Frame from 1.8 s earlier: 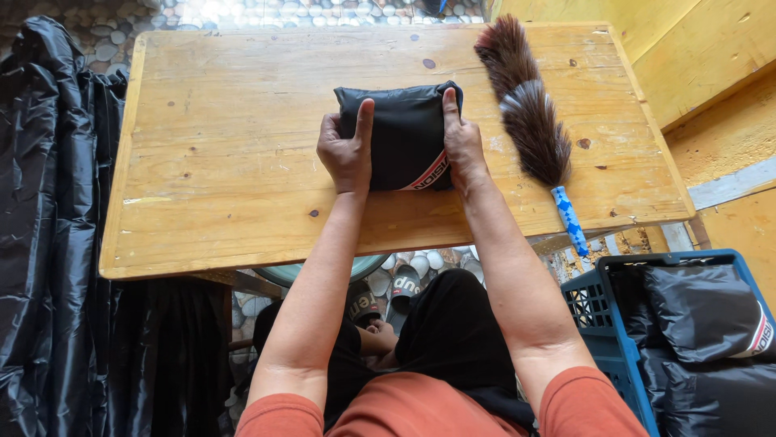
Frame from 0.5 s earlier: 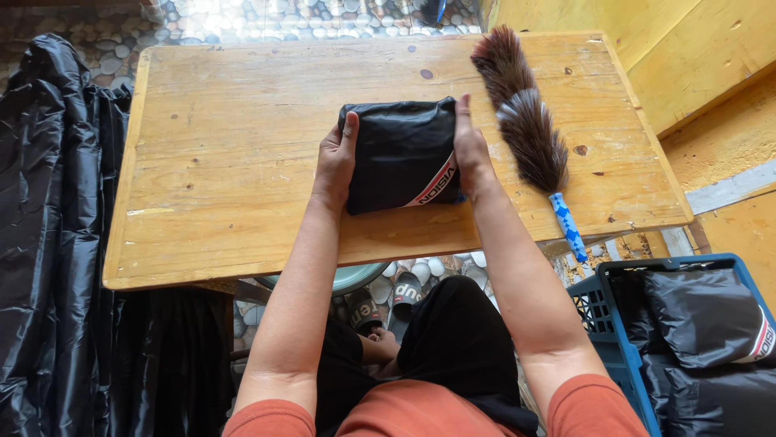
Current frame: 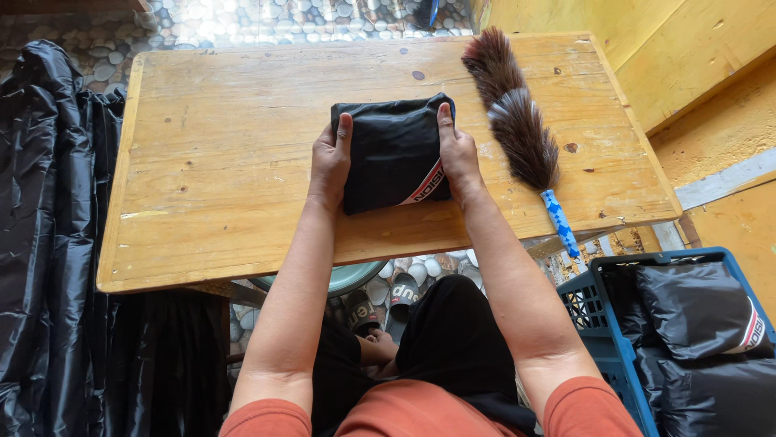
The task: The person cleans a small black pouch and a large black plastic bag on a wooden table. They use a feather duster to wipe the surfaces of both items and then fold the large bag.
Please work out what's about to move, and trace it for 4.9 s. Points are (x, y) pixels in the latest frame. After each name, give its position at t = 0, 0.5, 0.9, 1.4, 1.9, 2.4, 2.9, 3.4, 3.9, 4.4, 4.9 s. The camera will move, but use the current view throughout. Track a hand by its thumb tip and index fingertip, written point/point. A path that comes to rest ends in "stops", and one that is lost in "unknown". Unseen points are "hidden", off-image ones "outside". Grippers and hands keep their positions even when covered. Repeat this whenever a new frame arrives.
small black pouch with VISION label: (393, 154) (394, 154) (390, 165) (393, 163) (392, 160) (403, 171) (531, 220) (728, 379) outside outside outside
left hand: (347, 112)/(357, 133) (370, 122)/(342, 123) (401, 145)/(392, 124) (406, 172)/(405, 134) (402, 208)/(373, 139) (397, 189)/(349, 152) (489, 201)/(479, 194) (687, 354)/(661, 340) outside (706, 425)/outside outside
right hand: (442, 109)/(430, 144) (447, 110)/(449, 118) (402, 135)/(399, 119) (398, 140)/(407, 122) (412, 145)/(427, 117) (430, 166)/(448, 152) (588, 219)/(596, 199) outside outside outside outside

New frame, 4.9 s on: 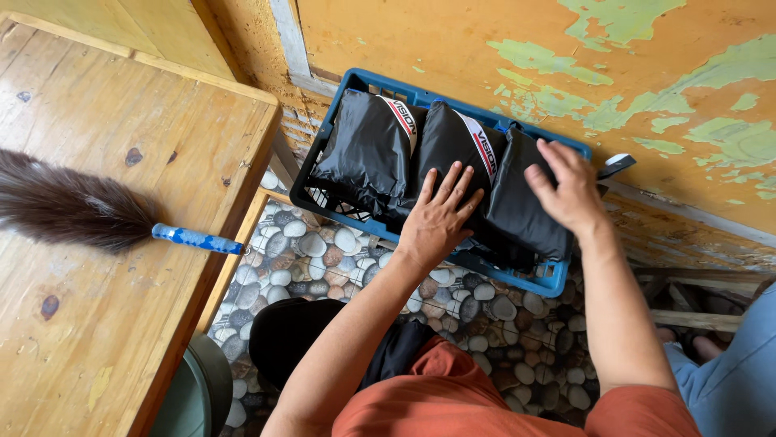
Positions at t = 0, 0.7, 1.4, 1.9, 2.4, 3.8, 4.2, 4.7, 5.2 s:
left hand: (469, 235)/(483, 192) (450, 235)/(463, 194) (273, 366)/(266, 347) outside outside outside outside outside outside
right hand: (530, 171)/(538, 142) (512, 175)/(529, 141) (389, 187)/(389, 151) outside outside outside outside outside outside

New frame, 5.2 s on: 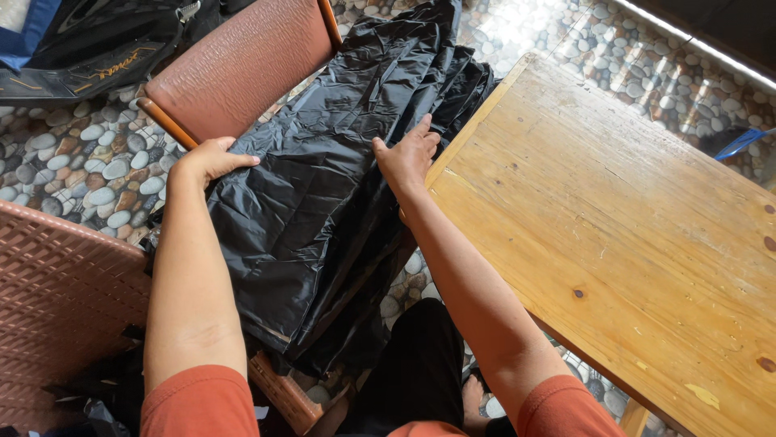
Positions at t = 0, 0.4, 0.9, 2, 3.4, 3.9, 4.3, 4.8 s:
large folded black plastic bag: (315, 170) (313, 164) (333, 166) (480, 208) (761, 288) outside outside outside
left hand: (253, 158)/(244, 148) (252, 157)/(242, 149) (271, 160)/(263, 149) (430, 143)/(410, 131) (635, 270)/(663, 264) (645, 316)/(679, 294) (680, 330)/(706, 318) (653, 302)/(639, 239)
right hand: (376, 140)/(430, 117) (374, 136)/(411, 137) (394, 143)/(398, 142) (513, 239)/(522, 242) (724, 337)/(695, 320) outside outside outside

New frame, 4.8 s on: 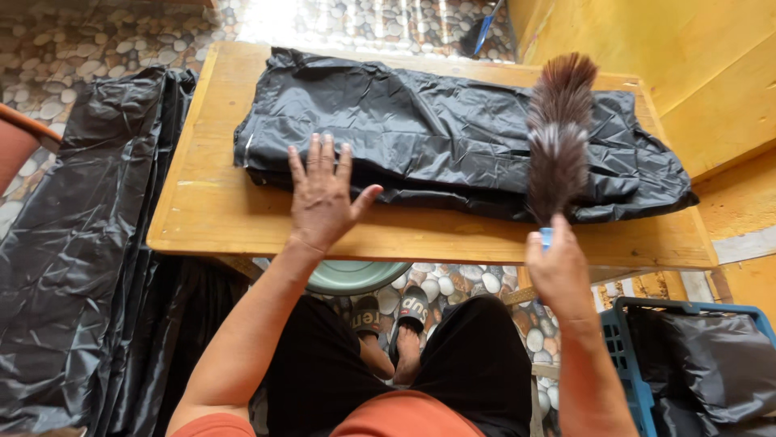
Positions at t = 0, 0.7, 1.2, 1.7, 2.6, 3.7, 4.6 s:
brown feather duster with blue handle: (558, 164) (341, 172) (403, 148) (592, 169) (448, 166) (710, 183) (673, 130)
left hand: (383, 189)/(348, 148) (310, 178)/(305, 154) (318, 171)/(299, 154) (382, 177)/(359, 148) (364, 163)/(352, 144) (331, 180)/(311, 166) (333, 149)/(323, 144)
right hand: (534, 233)/(553, 215) (392, 249)/(384, 211) (433, 236)/(432, 200) (590, 247)/(596, 223) (450, 253)/(451, 222) (677, 251)/(696, 233) (724, 182)/(744, 167)

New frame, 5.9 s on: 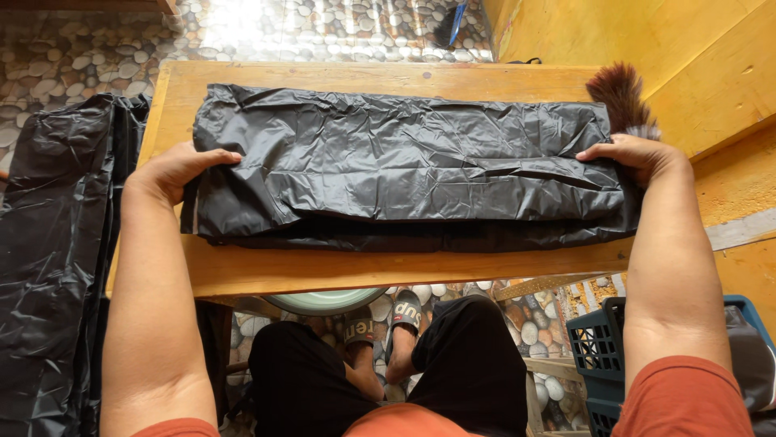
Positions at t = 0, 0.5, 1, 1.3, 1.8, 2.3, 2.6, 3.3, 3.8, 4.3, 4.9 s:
large folded black plastic bag: (412, 168) (411, 157) (404, 78) (406, 163) (398, 202) (392, 172) (400, 166) (410, 158) (404, 163) (393, 167) (397, 164)
brown feather duster with blue handle: (633, 119) (633, 119) (633, 119) (633, 119) (633, 119) (643, 161) (661, 169) (235, 237) (482, 187) (434, 195) (498, 178)
left hand: (241, 156)/(236, 153) (233, 143)/(231, 133) (204, 103)/(173, 76) (174, 179)/(192, 171) (186, 197)/(207, 205) (157, 158)/(152, 139) (249, 195)/(223, 164) (211, 180)/(205, 164) (209, 189)/(197, 168) (337, 184)/(306, 147) (264, 173)/(232, 151)
right hand: (577, 158)/(577, 159) (584, 145)/(584, 139) (615, 94)/(650, 69) (621, 162)/(637, 133) (613, 176)/(589, 178) (641, 200)/(673, 195) (669, 216)/(671, 225) (308, 316)/(297, 267) (494, 258)/(508, 225) (473, 274)/(466, 234) (497, 258)/(511, 223)

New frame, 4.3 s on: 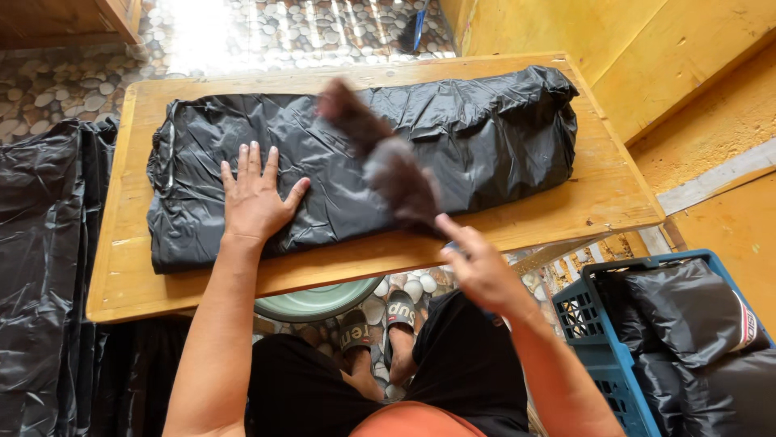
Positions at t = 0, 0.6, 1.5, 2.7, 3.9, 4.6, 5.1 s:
large folded black plastic bag: (364, 164) (367, 160) (373, 161) (367, 167) (365, 166) (363, 77) (365, 204)
brown feather duster with blue handle: (398, 176) (446, 157) (275, 204) (571, 103) stops
left hand: (309, 183)/(275, 152) (236, 181)/(201, 162) (200, 205)/(181, 189) (188, 150)/(145, 180) (184, 146)/(187, 154) (136, 100)/(108, 65) (101, 212)/(125, 202)
right hand: (447, 252)/(437, 215) (469, 235)/(479, 201) (372, 270)/(359, 237) (560, 117)/(587, 112) (521, 123)/(517, 118) (577, 72)/(603, 32) (585, 132)/(568, 119)

